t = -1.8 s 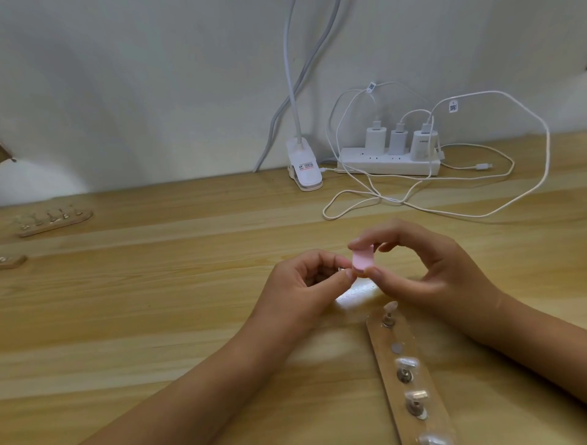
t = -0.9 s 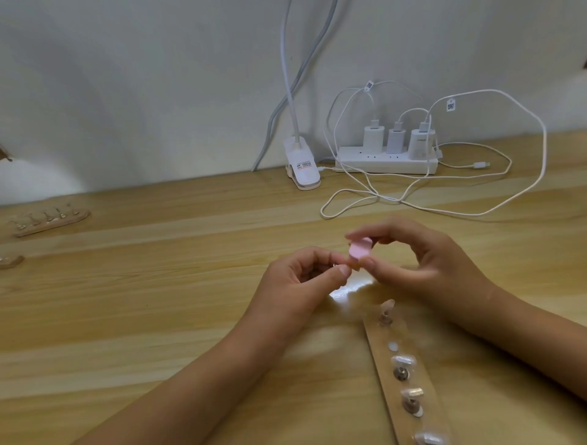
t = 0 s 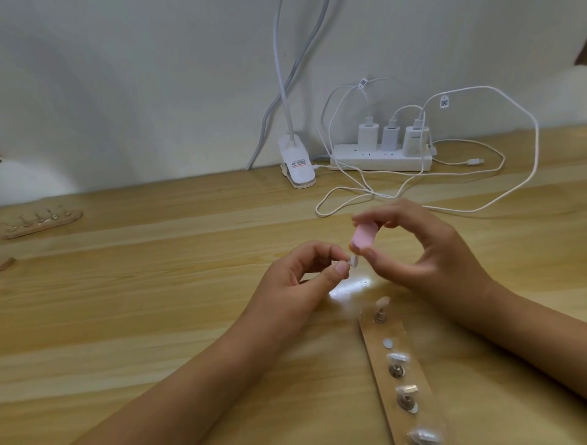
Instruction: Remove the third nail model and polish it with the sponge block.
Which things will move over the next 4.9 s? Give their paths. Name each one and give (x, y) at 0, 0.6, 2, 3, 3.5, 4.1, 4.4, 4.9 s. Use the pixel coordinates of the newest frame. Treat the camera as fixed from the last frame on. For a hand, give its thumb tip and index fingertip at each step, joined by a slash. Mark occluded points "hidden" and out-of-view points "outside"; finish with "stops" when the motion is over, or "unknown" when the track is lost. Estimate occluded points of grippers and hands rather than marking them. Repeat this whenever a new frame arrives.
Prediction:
pink and orange sponge block: (364, 235) (371, 230) (356, 249) (386, 210) (393, 201) (373, 227) (366, 233) (355, 247)
frosted nail model on metal peg: (352, 262) (357, 263) hidden (399, 336) stops
clear nail model on metal peg: (397, 365) (397, 365) (397, 365) (400, 369) (398, 352) (349, 256) (345, 254) hidden
left hand: (353, 268)/(353, 266) (353, 269)/(357, 266) (350, 268)/(349, 270) (392, 363)/(385, 357) (405, 365)/(390, 359) (352, 272)/(354, 260) (355, 270)/(354, 259) (351, 265)/(352, 272)
right hand: (359, 254)/(356, 221) (360, 250)/(361, 215) (356, 255)/(348, 232) (398, 208)/(388, 189) (396, 211)/(401, 189) (385, 228)/(355, 201) (382, 240)/(357, 216) (359, 258)/(348, 242)

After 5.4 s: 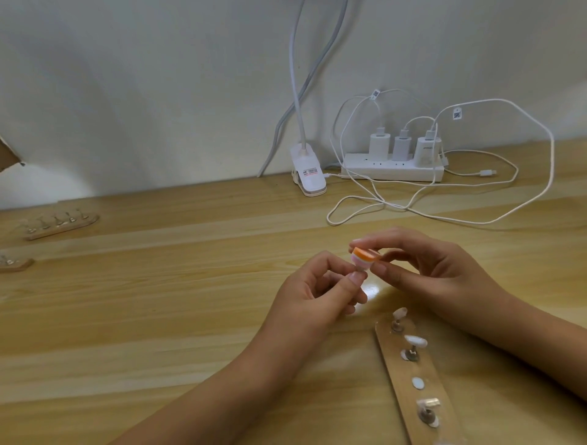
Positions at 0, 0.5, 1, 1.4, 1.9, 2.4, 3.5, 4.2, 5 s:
left hand: (364, 275)/(362, 286) (364, 271)/(361, 283) (366, 275)/(366, 281) (369, 275)/(364, 283) (370, 277)/(367, 287) (374, 280)/(367, 288) (374, 280)/(367, 291) (371, 280)/(365, 290) (367, 281)/(358, 280)
right hand: (375, 267)/(354, 245) (371, 266)/(355, 244) (378, 273)/(357, 249) (367, 282)/(365, 249) (368, 274)/(369, 256) (365, 283)/(367, 263) (361, 283)/(368, 265) (365, 269)/(370, 257) (382, 255)/(376, 254)

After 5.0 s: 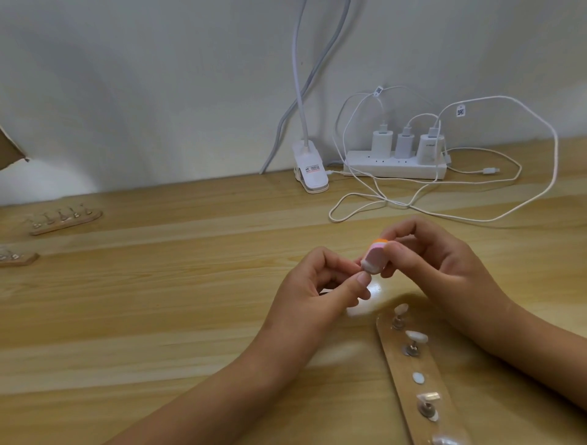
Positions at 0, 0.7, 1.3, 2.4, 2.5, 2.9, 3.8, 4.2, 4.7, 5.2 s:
pink and orange sponge block: (375, 255) (374, 254) (370, 257) (378, 256) (378, 255) (374, 260) (373, 260) (374, 256) (378, 253) (374, 267)
left hand: (369, 277)/(360, 276) (370, 280)/(365, 285) (370, 279)/(362, 284) (373, 277)/(373, 272) (371, 278)/(374, 276) (365, 277)/(368, 280) (362, 274)/(363, 281) stops
right hand: (384, 251)/(378, 250) (376, 261)/(358, 246) (375, 262)/(357, 250) (378, 261)/(365, 254) (378, 257)/(366, 250) (371, 263)/(361, 255) (372, 268)/(362, 253) (371, 263)/(364, 250) (376, 263)/(365, 244) (366, 273)/(359, 247)

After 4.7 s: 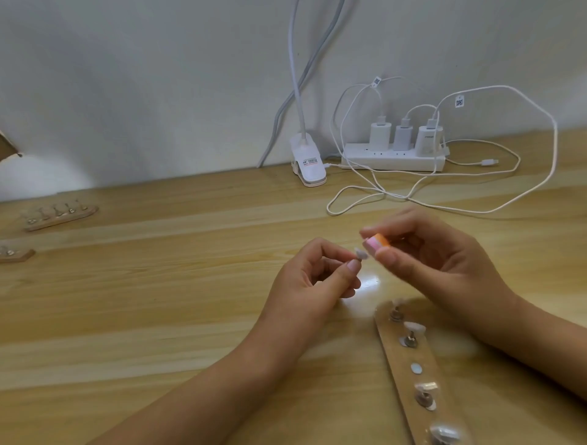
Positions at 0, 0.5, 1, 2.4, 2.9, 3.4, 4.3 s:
pink and orange sponge block: (376, 244) (372, 258) (379, 242) (369, 248) (368, 252) (376, 241) (367, 246)
right hand: (373, 254)/(363, 235) (364, 264)/(357, 238) (371, 253)/(372, 232) (367, 250)/(364, 238) (371, 256)/(361, 242) (369, 247)/(372, 237) (372, 253)/(369, 241)

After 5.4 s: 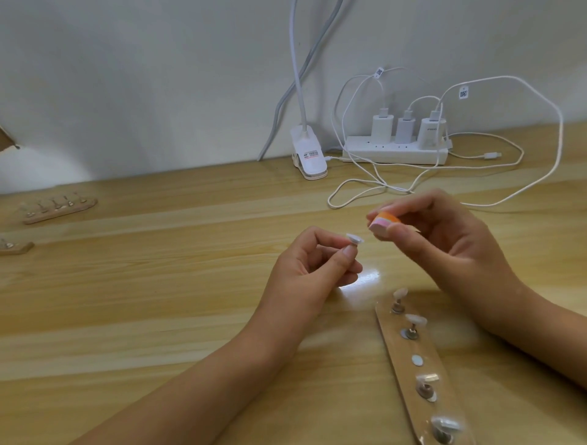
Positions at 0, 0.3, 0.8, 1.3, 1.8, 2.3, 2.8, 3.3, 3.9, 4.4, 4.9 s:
pink and orange sponge block: (384, 224) (377, 232) (388, 226) (375, 234) (376, 235) (372, 240) (374, 236) (373, 236) (382, 231) (369, 239) (376, 234)
clear nail model on metal peg: (354, 241) (348, 236) (362, 244) (363, 251) stops
left hand: (354, 249)/(359, 251) (352, 245)/(357, 238) (363, 256)/(366, 251) (365, 261)/(361, 264) (362, 260)/(357, 264) (362, 259)/(356, 261) (362, 257)/(359, 262) stops
right hand: (380, 228)/(381, 222) (380, 239)/(366, 210) (390, 214)/(382, 212) (383, 236)/(365, 220) (379, 237)/(361, 220) (384, 236)/(360, 217) (384, 235)/(357, 218) (384, 233)/(357, 219) (394, 223)/(367, 212) (380, 236)/(357, 223) (385, 230)/(359, 219)

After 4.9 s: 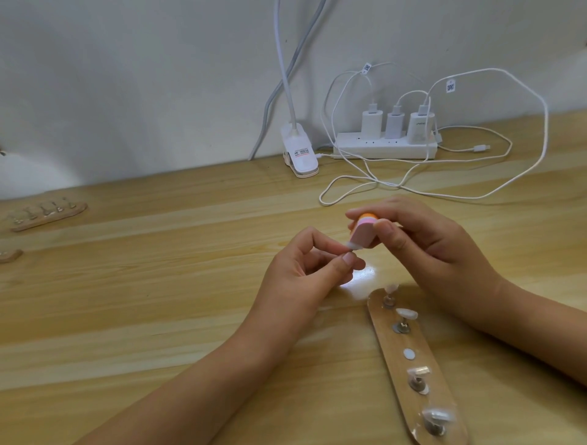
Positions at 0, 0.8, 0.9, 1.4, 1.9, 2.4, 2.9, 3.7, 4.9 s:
left hand: (355, 255)/(351, 257) (354, 254)/(350, 258) (353, 254)/(348, 258) (353, 254)/(349, 256) (350, 252)/(344, 256) (345, 250)/(339, 254) (347, 252)/(340, 256) (349, 256)/(344, 259) (352, 256)/(350, 260)
right hand: (374, 225)/(348, 215) (373, 225)/(351, 215) (372, 225)/(350, 215) (373, 229)/(348, 220) (363, 232)/(350, 217) (362, 234)/(348, 219) (364, 240)/(347, 220) (366, 236)/(347, 219) (367, 233)/(347, 219)

